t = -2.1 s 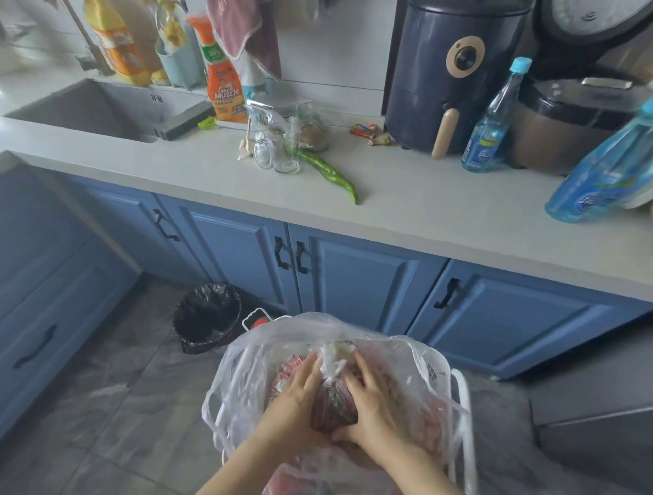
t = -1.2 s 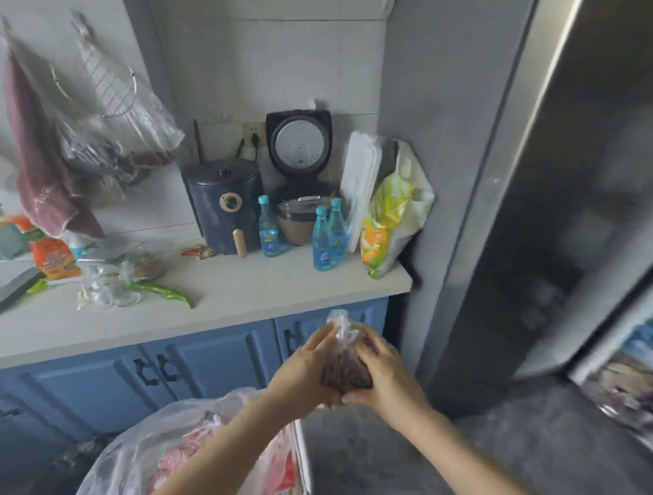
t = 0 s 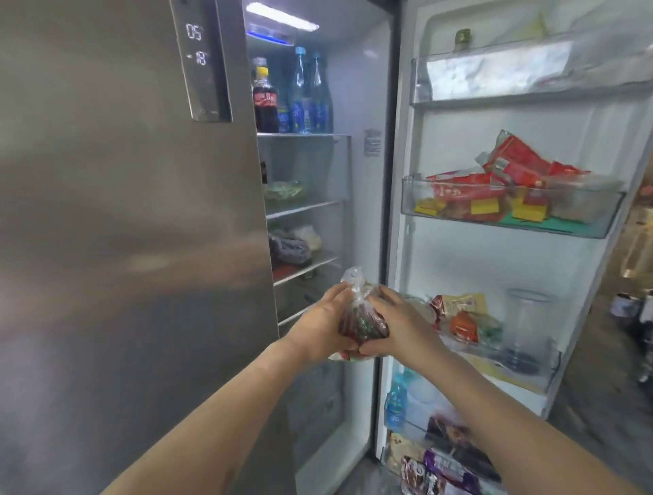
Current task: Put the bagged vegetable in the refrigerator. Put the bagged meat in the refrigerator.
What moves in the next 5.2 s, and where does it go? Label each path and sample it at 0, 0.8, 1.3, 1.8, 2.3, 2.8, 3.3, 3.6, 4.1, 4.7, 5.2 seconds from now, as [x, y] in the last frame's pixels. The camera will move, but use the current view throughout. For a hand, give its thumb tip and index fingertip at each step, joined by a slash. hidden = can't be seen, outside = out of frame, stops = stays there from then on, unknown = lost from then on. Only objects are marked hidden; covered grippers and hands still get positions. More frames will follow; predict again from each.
small knotted clear bag of dark red food: [361, 319] [300, 182] [258, 191] [260, 188] [258, 193] [258, 193] hidden hidden hidden hidden hidden
left hand: [355, 344]/[356, 290] [294, 200]/[282, 171] [251, 198]/[244, 187] [252, 195]/[237, 182] [326, 216]/[312, 195] [366, 328]/[354, 293] outside/[190, 492] outside unknown
right hand: [361, 350]/[364, 288] [298, 210]/[288, 178] [260, 201]/[253, 183] [263, 198]/[263, 178] [326, 214]/[329, 190] [368, 320]/[375, 282] outside/[254, 444] outside unknown

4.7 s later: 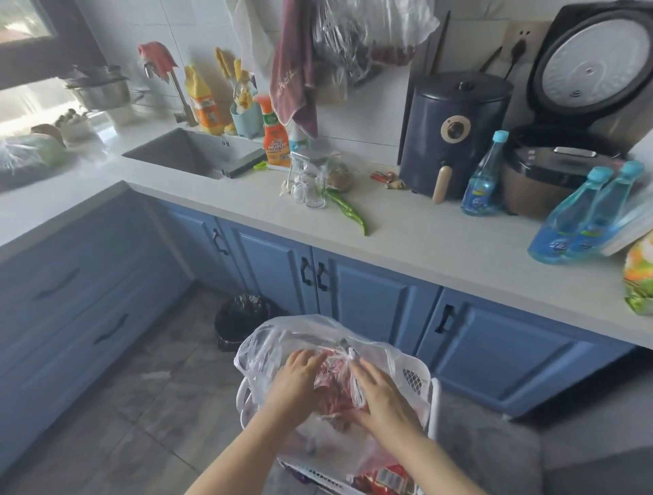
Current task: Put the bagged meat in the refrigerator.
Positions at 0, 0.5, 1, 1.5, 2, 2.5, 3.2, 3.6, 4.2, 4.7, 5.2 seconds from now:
small clear bag of pink-red meat packets: [338, 376] [339, 375] [356, 376] [343, 378] [346, 386] [344, 390] [362, 374] [579, 457] hidden hidden hidden
left hand: [328, 385]/[328, 346] [331, 373]/[335, 346] [352, 349]/[348, 351] [341, 392]/[337, 343] [335, 399]/[341, 347] [336, 398]/[355, 349] [350, 387]/[370, 336] [600, 478]/[638, 415] unknown
right hand: [347, 408]/[350, 352] [335, 389]/[349, 347] [371, 381]/[366, 345] [345, 402]/[348, 369] [333, 410]/[370, 343] [340, 401]/[358, 351] [364, 395]/[372, 341] outside/[651, 423] unknown

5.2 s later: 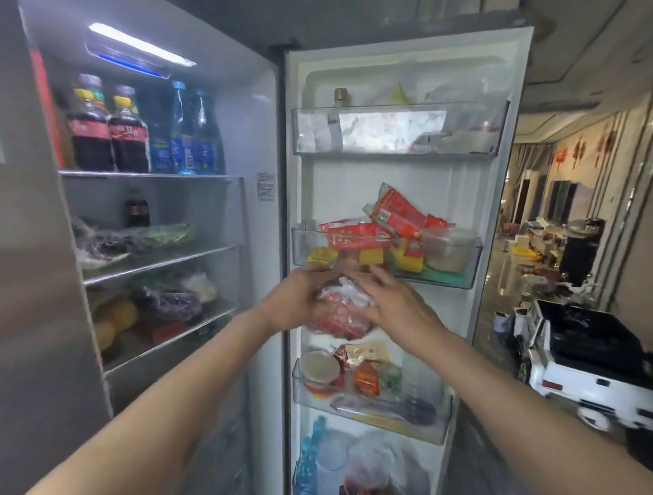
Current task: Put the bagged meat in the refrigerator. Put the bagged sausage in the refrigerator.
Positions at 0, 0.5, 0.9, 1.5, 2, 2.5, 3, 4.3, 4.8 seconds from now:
small clear bag of pink-red meat packets: [341, 309] [342, 211] [333, 224] [325, 241] stops
left hand: [352, 310]/[345, 275] [343, 203]/[344, 179] [331, 217]/[340, 201] [331, 219]/[334, 204] [335, 226]/[336, 209] [234, 435]/[226, 371] unknown
right hand: [345, 303]/[347, 266] [346, 196]/[349, 172] [338, 210]/[342, 203] [335, 220]/[341, 209] [343, 231]/[350, 209] [248, 446]/[258, 378] unknown

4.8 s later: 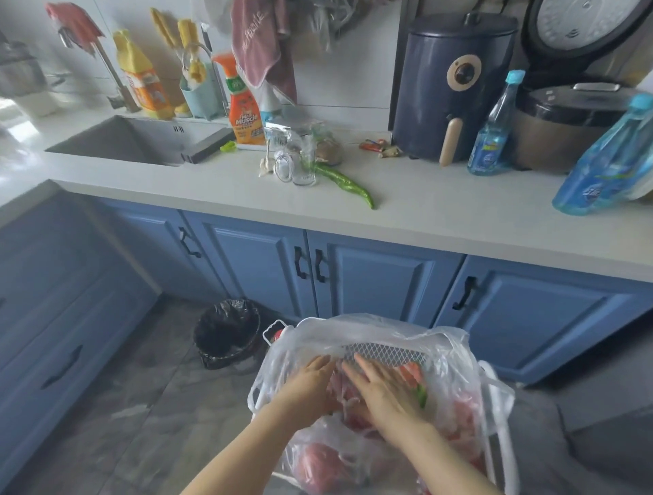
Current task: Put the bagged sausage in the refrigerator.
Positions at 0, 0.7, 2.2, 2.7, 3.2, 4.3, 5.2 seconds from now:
larger clear bag of red sausage packets: [345, 396] [366, 391] [423, 373] hidden hidden hidden hidden
left hand: [340, 398]/[336, 352] [363, 423]/[346, 348] [424, 386]/[436, 298] unknown
right hand: [369, 391]/[343, 352] [407, 407]/[395, 375] [425, 410]/[493, 301] unknown

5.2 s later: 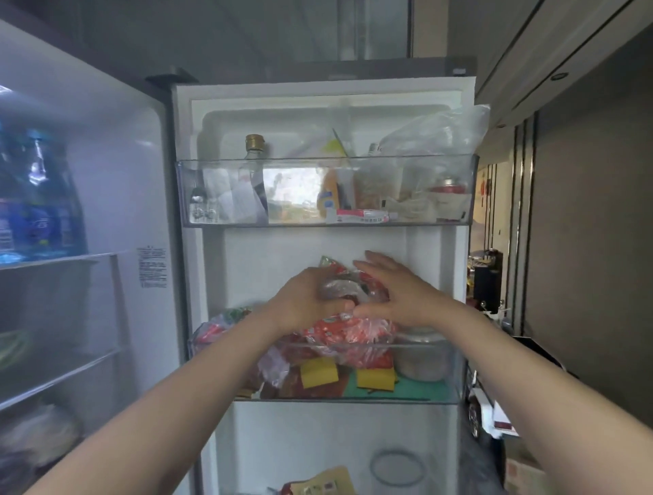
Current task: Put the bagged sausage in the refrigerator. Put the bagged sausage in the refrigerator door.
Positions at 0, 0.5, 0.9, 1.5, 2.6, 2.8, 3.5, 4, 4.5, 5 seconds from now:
larger clear bag of red sausage packets: [352, 318] [347, 325] [344, 331] stops
left hand: [355, 303]/[343, 271] [342, 290]/[334, 261] [320, 347]/[312, 307] unknown
right hand: [351, 313]/[353, 265] [348, 307]/[354, 257] [327, 370]/[331, 298] unknown

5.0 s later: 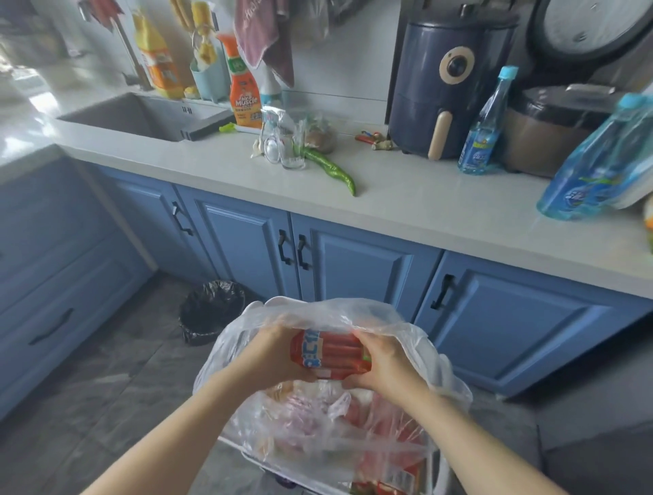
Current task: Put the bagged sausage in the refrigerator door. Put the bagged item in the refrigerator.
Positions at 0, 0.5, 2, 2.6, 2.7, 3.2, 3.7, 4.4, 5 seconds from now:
red sausage pack with blue label: [331, 353] [389, 395] hidden hidden hidden hidden hidden hidden hidden
left hand: [314, 376]/[314, 338] [365, 428]/[373, 340] unknown
right hand: [339, 386]/[342, 332] [401, 447]/[415, 354] unknown

